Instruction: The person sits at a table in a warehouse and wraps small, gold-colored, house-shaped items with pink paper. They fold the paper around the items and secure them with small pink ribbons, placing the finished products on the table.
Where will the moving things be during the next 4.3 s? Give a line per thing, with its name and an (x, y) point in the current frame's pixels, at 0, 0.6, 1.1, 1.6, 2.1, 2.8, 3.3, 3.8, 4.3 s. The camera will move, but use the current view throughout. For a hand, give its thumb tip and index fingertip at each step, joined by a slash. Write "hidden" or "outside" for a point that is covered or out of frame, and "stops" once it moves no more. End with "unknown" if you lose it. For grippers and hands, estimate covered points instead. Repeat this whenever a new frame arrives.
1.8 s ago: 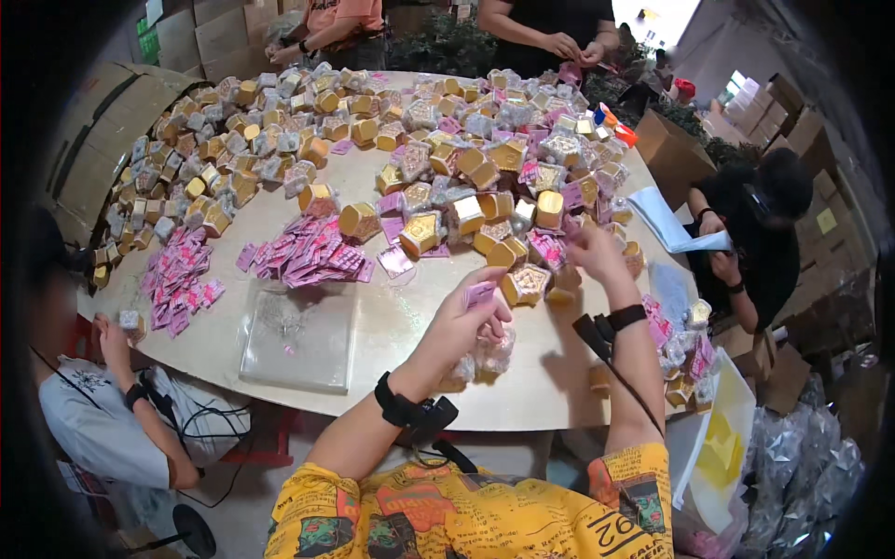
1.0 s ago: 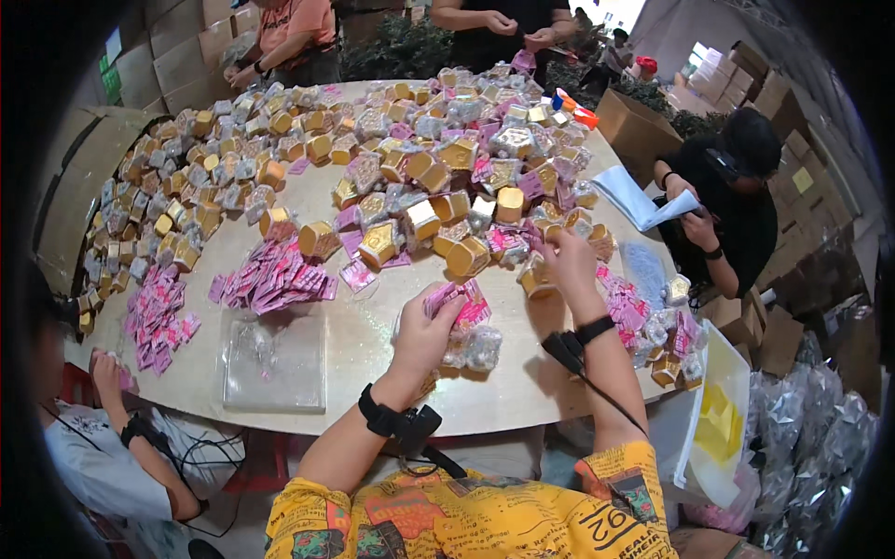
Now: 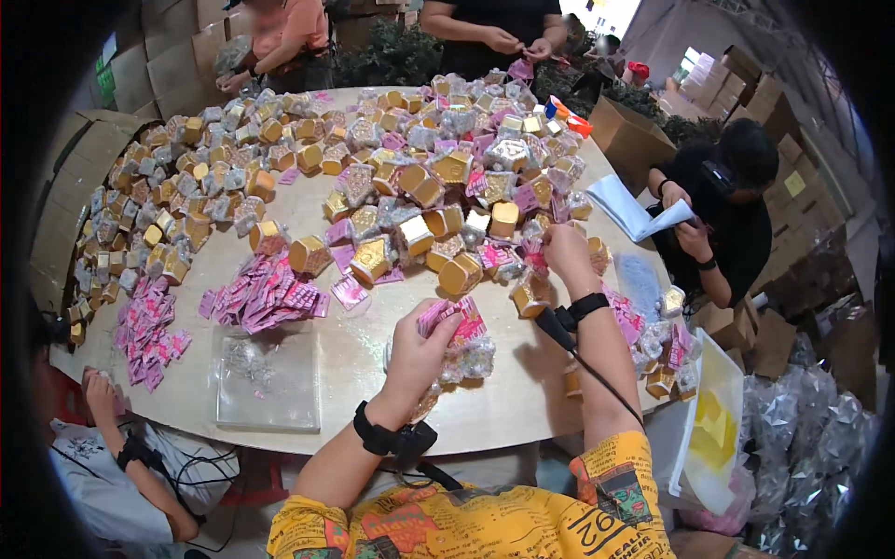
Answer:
bunch of gold house ornaments with pink tags: (464, 347) (468, 346) (472, 350) (474, 385) (474, 378) (469, 387) (465, 387) (471, 391) (476, 386)
left hand: (459, 316)/(460, 316) (466, 317)/(466, 315) (477, 322)/(475, 317) (482, 327)/(479, 315) (495, 357)/(488, 321) (483, 341)/(493, 325) (470, 331)/(482, 318) (472, 335)/(481, 340) (470, 332)/(484, 340)
right hand: (552, 242)/(549, 237) (530, 244)/(530, 244) (576, 226)/(578, 223) (509, 340)/(513, 325) (515, 332)/(515, 320) (484, 356)/(479, 302) (462, 354)/(452, 301) (470, 321)/(467, 312) (644, 297)/(640, 288)

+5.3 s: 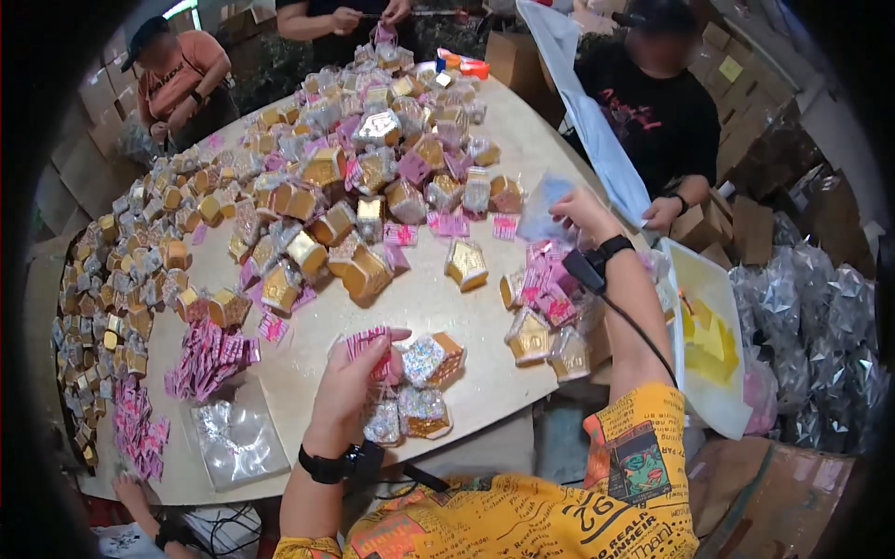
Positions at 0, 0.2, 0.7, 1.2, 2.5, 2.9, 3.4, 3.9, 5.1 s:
bunch of gold house ornaments with pink tags: (408, 386) (405, 383) (396, 382) (396, 384) (390, 392) (386, 397) (388, 392) (390, 393) (404, 389)
left hand: (385, 337)/(406, 337) (383, 330)/(405, 330) (380, 323)/(385, 308) (383, 324)/(390, 329) (381, 331)/(394, 328) (384, 335)/(395, 330) (384, 333)/(391, 324) (385, 334)/(394, 329) (399, 341)/(405, 321)
right hand: (551, 213)/(555, 215) (553, 178)/(557, 188) (403, 323)/(411, 318) (394, 331)/(404, 326) (392, 330)/(394, 323) (386, 336)/(378, 331) (381, 340)/(369, 336) (392, 339)/(382, 330) (381, 311)/(382, 310)

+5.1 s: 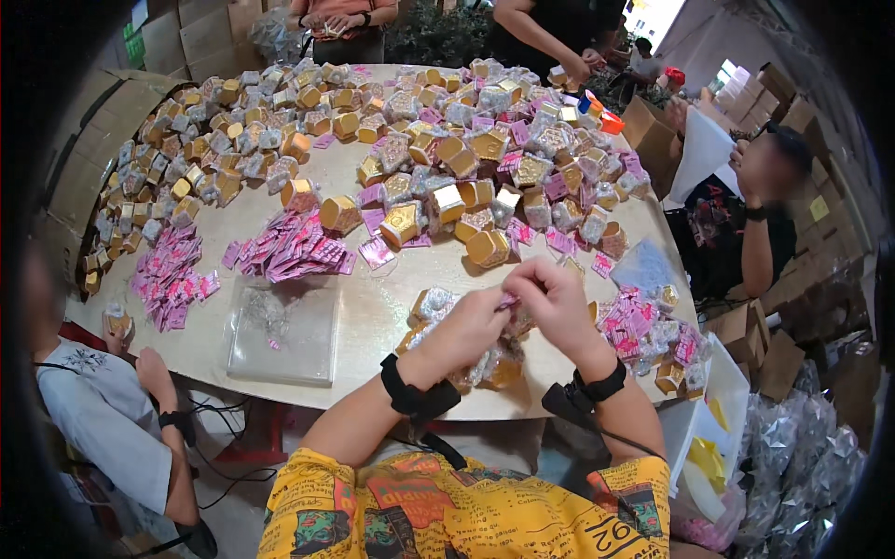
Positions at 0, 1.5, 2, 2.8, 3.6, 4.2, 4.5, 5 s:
bunch of gold house ornaments with pink tags: (492, 355) (500, 343) (506, 340) (509, 339) (509, 340) (492, 338) (486, 339) (487, 351)
left hand: (504, 313)/(514, 300) (500, 257)/(503, 262) (525, 263)/(523, 268) (529, 277)/(524, 276) (526, 274)/(524, 281) (490, 267)/(501, 258) (491, 271)/(509, 267) (505, 284)/(511, 284)
right hand: (515, 279)/(513, 279) (567, 275)/(568, 272) (545, 277)/(548, 272) (540, 270)/(540, 271) (537, 269)/(533, 271) (544, 292)/(548, 292) (534, 275)/(525, 271) (521, 295)/(502, 284)

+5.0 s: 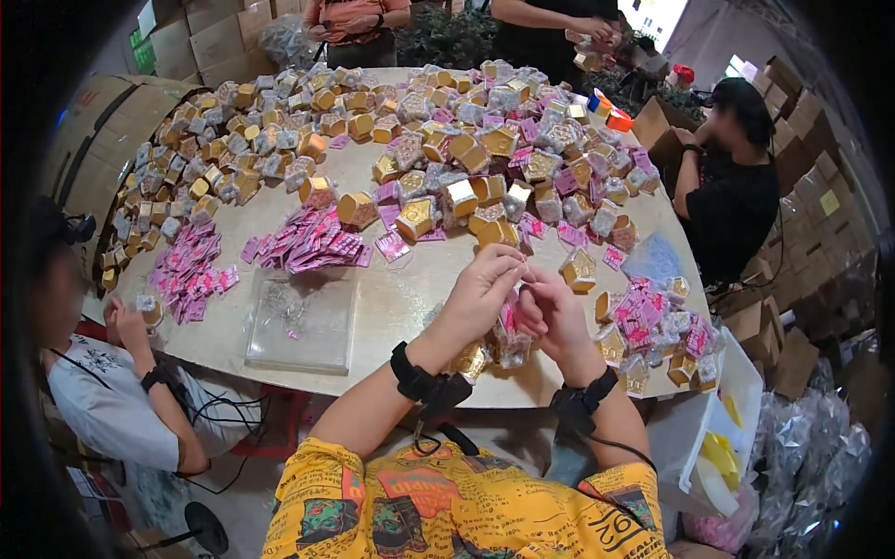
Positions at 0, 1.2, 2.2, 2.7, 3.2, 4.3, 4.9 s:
bunch of gold house ornaments with pink tags: (501, 338) (502, 338) (606, 303) (614, 299) (648, 317) stops
bunch of gold house ornaments with pink tags: hidden hidden hidden hidden (490, 274) (464, 307) (458, 261)
left hand: (518, 273)/(524, 274) (514, 273)/(518, 286) (585, 264)/(594, 244) (578, 268)/(568, 235) (503, 297)/(485, 258) (461, 256)/(467, 250) (477, 245)/(468, 231)
right hand: (533, 284)/(515, 274) (530, 292)/(526, 263) (735, 196)/(725, 191) (712, 208)/(706, 206) (608, 239)/(606, 242) (525, 279)/(517, 251) (524, 242)/(515, 236)

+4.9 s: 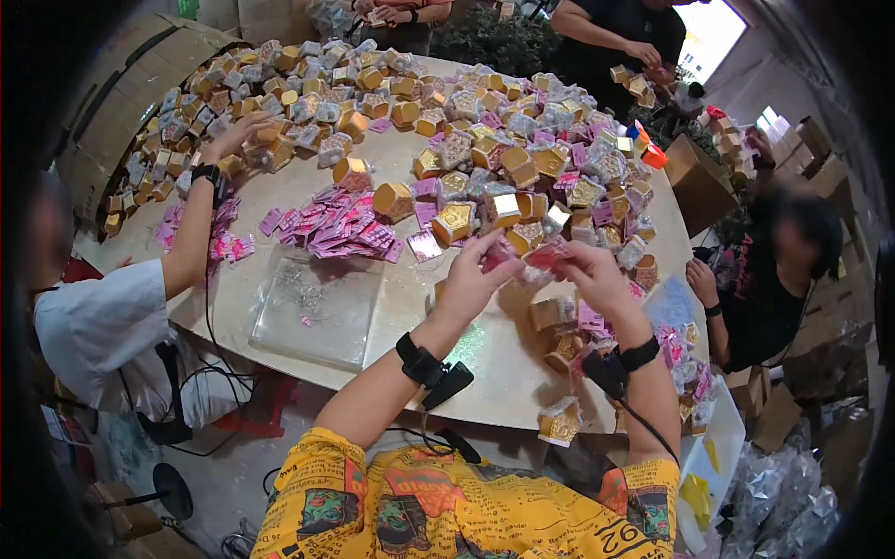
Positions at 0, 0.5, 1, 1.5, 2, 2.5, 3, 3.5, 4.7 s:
bunch of gold house ornaments with pink tags: (492, 274) (493, 285) (503, 278) (441, 306) (465, 303) (492, 313) (498, 314) (503, 309) (516, 298)
left hand: (516, 262)/(507, 246) (503, 246)/(496, 250) (515, 255)/(500, 225) (387, 233)/(412, 225) (492, 258)/(492, 240) (490, 235)/(524, 247) (522, 251)/(532, 264) (516, 257)/(531, 269) (541, 266)/(535, 251)
right hand: (559, 267)/(552, 259) (561, 256)/(569, 248) (526, 275)/(522, 246) (463, 290)/(457, 277) (490, 281)/(499, 249) (514, 284)/(509, 254) (507, 306)/(507, 241) (616, 215)/(617, 215) (650, 162)/(651, 161)

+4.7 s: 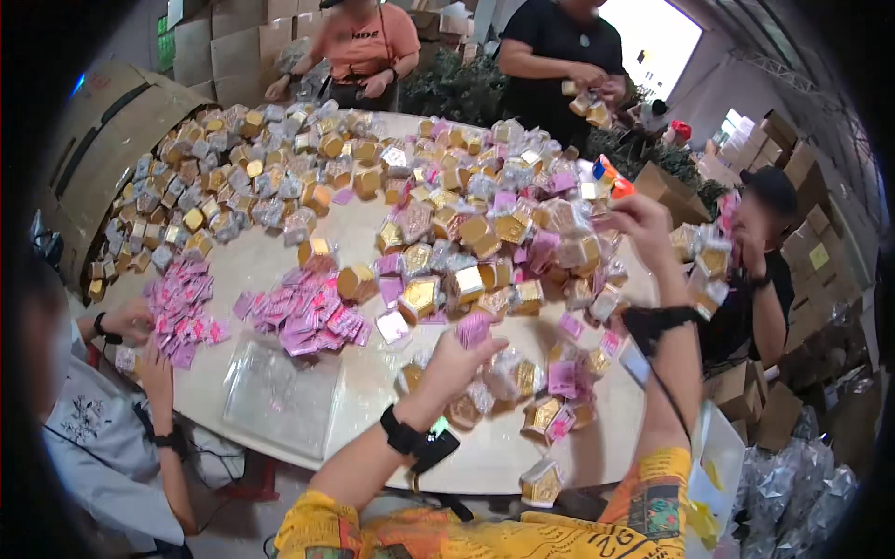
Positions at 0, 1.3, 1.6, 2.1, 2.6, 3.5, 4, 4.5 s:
bunch of gold house ornaments with pink tags: (484, 375) (481, 399) (483, 395) (487, 406) (487, 421) (490, 423) (487, 409) (492, 416)
left hand: (505, 342)/(500, 324) (493, 329)/(503, 334) (487, 323)/(499, 325) (495, 367)/(513, 348) (467, 320)/(511, 328) (510, 366)/(520, 353) (504, 344)/(512, 350) (500, 377)/(515, 368)
right hand: (613, 214)/(614, 213) (577, 282)/(573, 258) (529, 375)/(517, 343) (555, 386)/(549, 380) (496, 391)/(490, 340) (498, 376)/(498, 343) (502, 337)/(495, 323) (642, 378)/(638, 371)

